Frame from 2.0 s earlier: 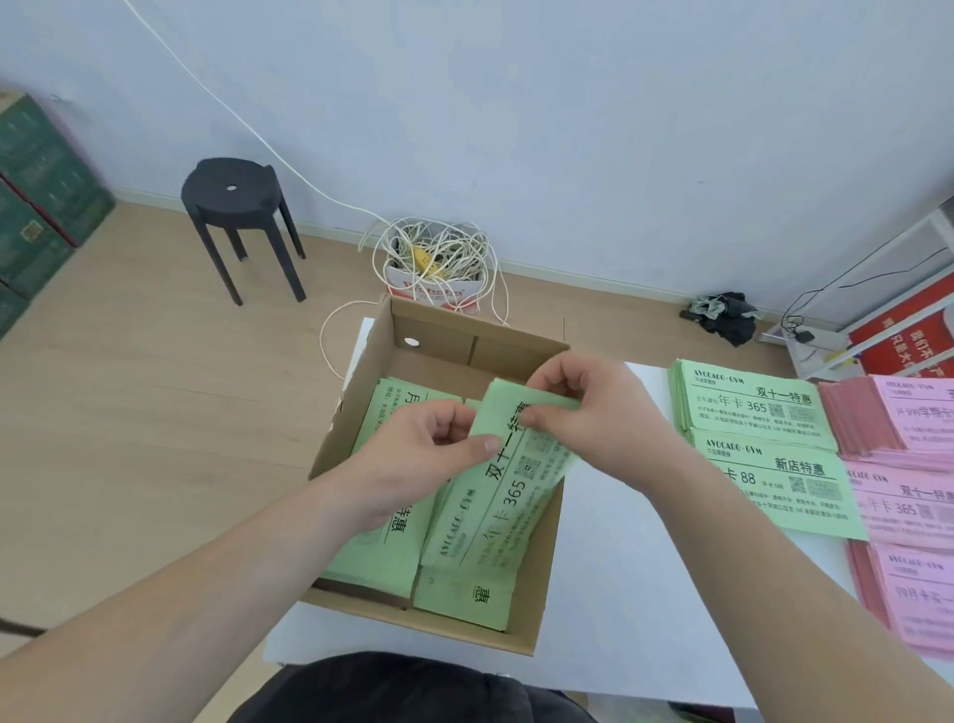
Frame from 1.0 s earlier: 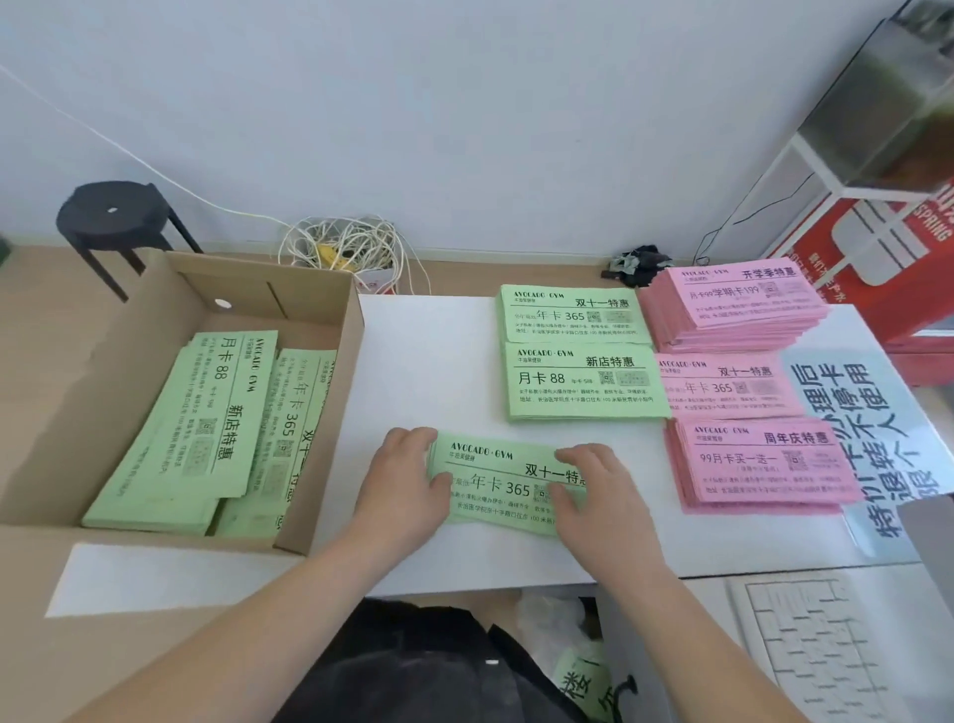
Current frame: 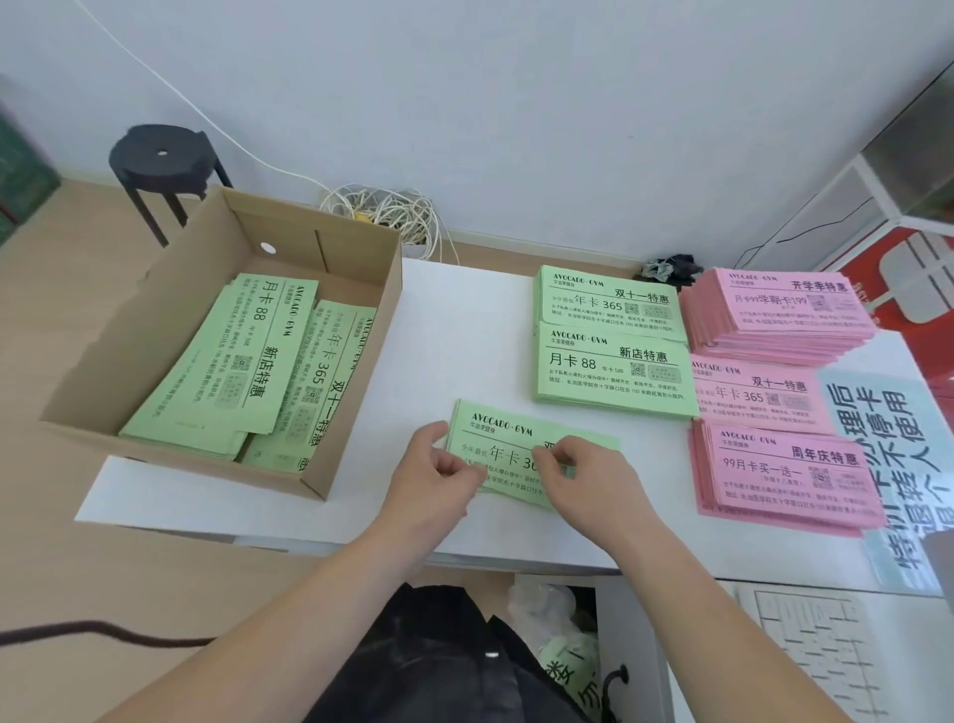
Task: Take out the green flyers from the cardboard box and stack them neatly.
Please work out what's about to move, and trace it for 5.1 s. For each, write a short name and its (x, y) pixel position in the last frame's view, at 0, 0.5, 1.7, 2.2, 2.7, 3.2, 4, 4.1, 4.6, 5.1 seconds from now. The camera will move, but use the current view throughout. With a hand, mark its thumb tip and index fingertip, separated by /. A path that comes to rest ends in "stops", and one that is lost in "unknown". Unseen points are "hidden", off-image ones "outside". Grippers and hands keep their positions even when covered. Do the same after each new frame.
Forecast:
bunch of green 365 flyers: (531, 459) (531, 457) (530, 452) (539, 448) (549, 447) (565, 445) (543, 447) stops
left hand: (477, 465)/(454, 424) (463, 478)/(455, 442) (468, 486)/(483, 458) (464, 457)/(463, 441) (526, 452)/(521, 459) (559, 462)/(548, 436) (455, 455)/(457, 432) (451, 458)/(452, 436) (483, 476)/(483, 473) (534, 491)/(527, 467)
right hand: (541, 446)/(546, 467) (493, 477)/(507, 449) (499, 457)/(522, 468) (514, 454)/(547, 489) (518, 473)/(521, 483) (553, 465)/(531, 459) (588, 439)/(601, 480) (587, 438)/(599, 482) (562, 444)/(576, 483) (561, 429)/(551, 467)

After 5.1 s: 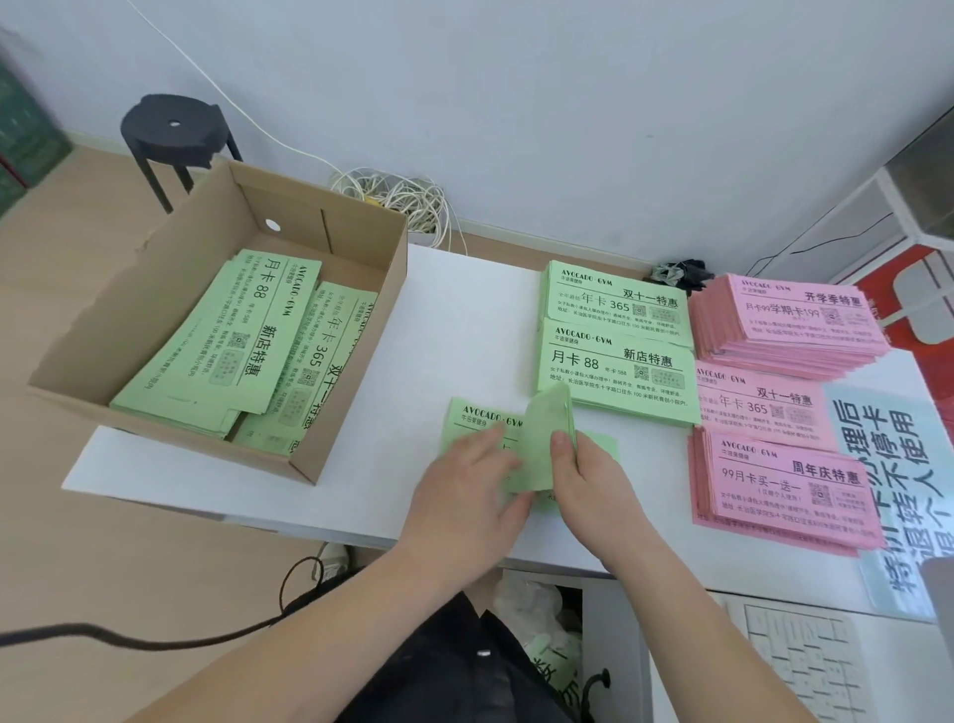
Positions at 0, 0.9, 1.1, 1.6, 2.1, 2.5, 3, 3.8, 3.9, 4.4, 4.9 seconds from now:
bunch of green 365 flyers: (532, 447) (535, 438) (542, 415) (548, 418) (617, 287) (612, 295) (607, 296) (619, 302) stops
bunch of green 365 flyers: (315, 370) (315, 370) (315, 370) (315, 370) (315, 370) (315, 370) (315, 370) (315, 370) (315, 370) (318, 396) (314, 323)
left hand: (527, 490)/(521, 465) (464, 421)/(476, 414) (457, 393)/(469, 383) (476, 403)/(485, 386) (569, 278)/(574, 256) (568, 283)/(548, 260) (569, 295)/(557, 264) (300, 252)/(319, 248) (312, 286)/(331, 276) (320, 350)/(353, 305) (297, 258)/(304, 251)
right hand: (558, 428)/(546, 466) (570, 457)/(609, 413) (589, 452)/(611, 426) (610, 456)/(612, 437) (688, 299)/(689, 277) (658, 293)/(665, 269) (605, 286)/(590, 265) (389, 246)/(388, 233) (375, 262)/(379, 232) (374, 272)/(378, 245) (354, 238)/(357, 237)

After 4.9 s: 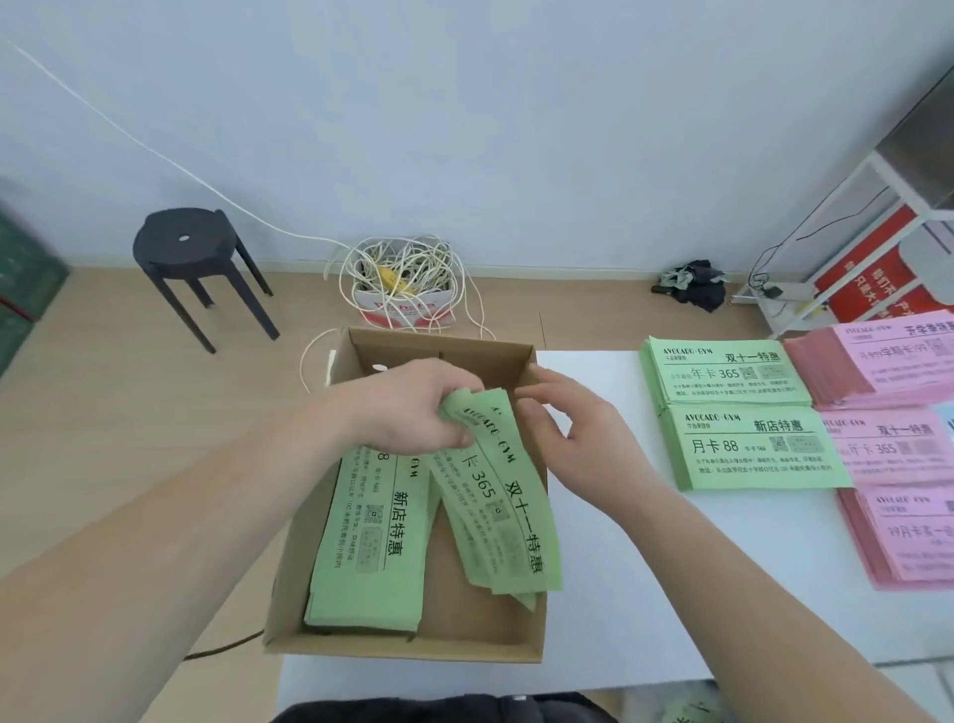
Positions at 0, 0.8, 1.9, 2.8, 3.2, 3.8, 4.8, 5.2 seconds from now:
bunch of green 365 flyers: (496, 492) (756, 501) (692, 543) (724, 547) (706, 539) (728, 544) (714, 541) (707, 521)
left hand: (473, 435)/(482, 429) (698, 484)/(709, 474) (628, 540)/(631, 548) (676, 553)/(684, 558) (630, 533)/(635, 545) (709, 558)/(704, 567) (695, 526)/(686, 529) (658, 515)/(672, 516)
right hand: (523, 402)/(513, 392) (833, 516)/(837, 513) (781, 546)/(777, 512) (721, 536)/(740, 584) (741, 538)/(767, 576) (737, 520)/(753, 573) (729, 539)/(694, 549) (792, 542)/(795, 522)

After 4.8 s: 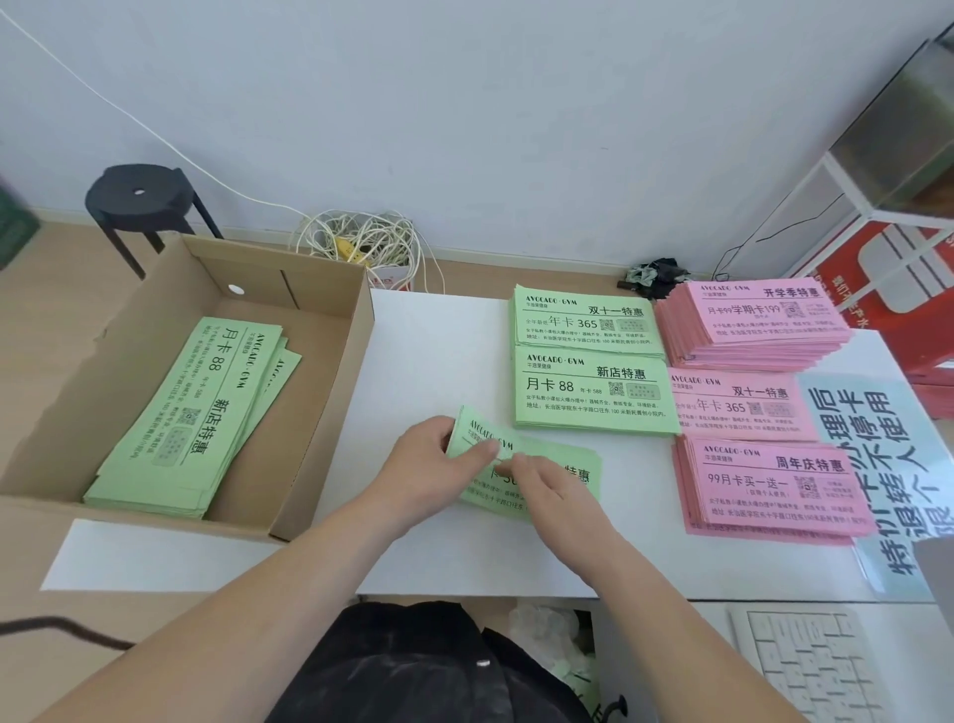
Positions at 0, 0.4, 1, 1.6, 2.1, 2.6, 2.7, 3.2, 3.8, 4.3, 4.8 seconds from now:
bunch of green 365 flyers: (523, 468) (518, 447) (519, 431) (585, 300) (577, 320) (573, 318) (573, 319) (591, 320) stops
bunch of green 88 flyers: (194, 414) (194, 414) (194, 414) (194, 414) (194, 414) (194, 414) (194, 414) (194, 414) (194, 414) (208, 438) (223, 350)
left hand: (488, 442)/(483, 447) (447, 427)/(456, 426) (446, 424)/(451, 415) (514, 301)/(539, 285) (527, 312)/(512, 299) (528, 312)/(534, 291) (529, 314)/(526, 289) (442, 257)/(458, 245) (214, 360)/(253, 333) (205, 395)/(236, 362) (191, 294)/(211, 276)
right hand: (515, 456)/(495, 470) (586, 467)/(588, 447) (594, 453)/(588, 444) (656, 286)/(643, 285) (645, 309)/(646, 293) (574, 306)/(562, 288) (579, 304)/(561, 287) (478, 260)/(467, 249) (291, 342)/(287, 345) (305, 347)/(292, 340) (208, 289)/(237, 295)

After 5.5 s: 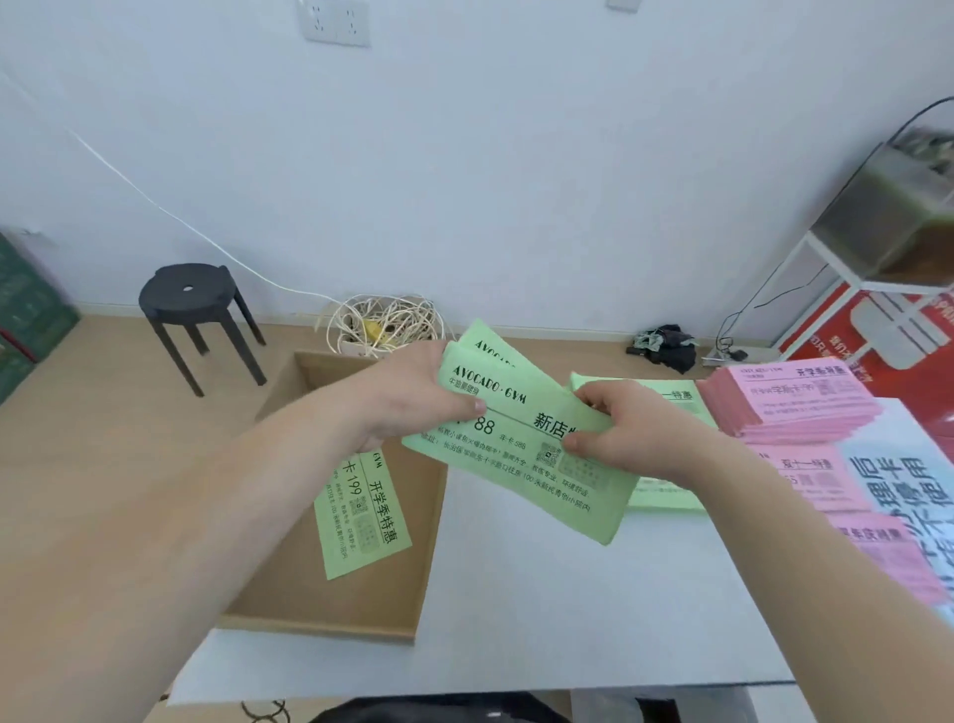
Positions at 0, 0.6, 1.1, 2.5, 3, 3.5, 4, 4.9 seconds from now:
bunch of green 88 flyers: (522, 440) (602, 593) (620, 597) (607, 585) (603, 577) (605, 582) stops
left hand: (482, 407)/(491, 386) (522, 570)/(541, 552) (573, 587)/(582, 566) (526, 616)/(546, 581) (597, 645)/(622, 596) (612, 651)/(611, 590) (545, 611)/(538, 566) (621, 637)/(623, 610)
right hand: (565, 443)/(562, 429) (625, 622)/(628, 549) (620, 664)/(620, 592) (631, 572)/(651, 621) (628, 562)/(648, 609) (606, 560)/(620, 607) (622, 571)/(636, 609) (632, 568)/(645, 619)

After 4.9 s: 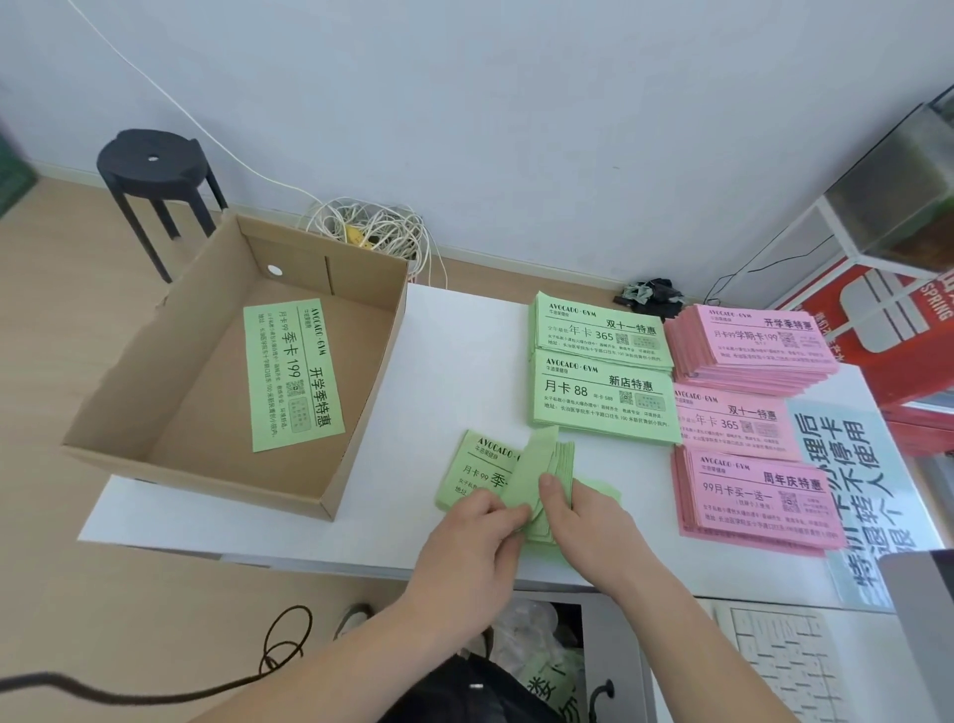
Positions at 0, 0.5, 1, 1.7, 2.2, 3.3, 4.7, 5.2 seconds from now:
left hand: (523, 529)/(533, 508) (453, 490)/(478, 487) (519, 524)/(498, 478) (451, 505)/(462, 521) (492, 504)/(468, 507) (502, 484)/(486, 491) (492, 506)/(439, 469) (486, 514)/(439, 473)
right hand: (546, 469)/(549, 516) (556, 470)/(561, 519) (554, 466)/(551, 514) (562, 474)/(569, 525) (563, 476)/(565, 528) (571, 485)/(570, 521) (520, 471)/(528, 500) (525, 477)/(573, 418)

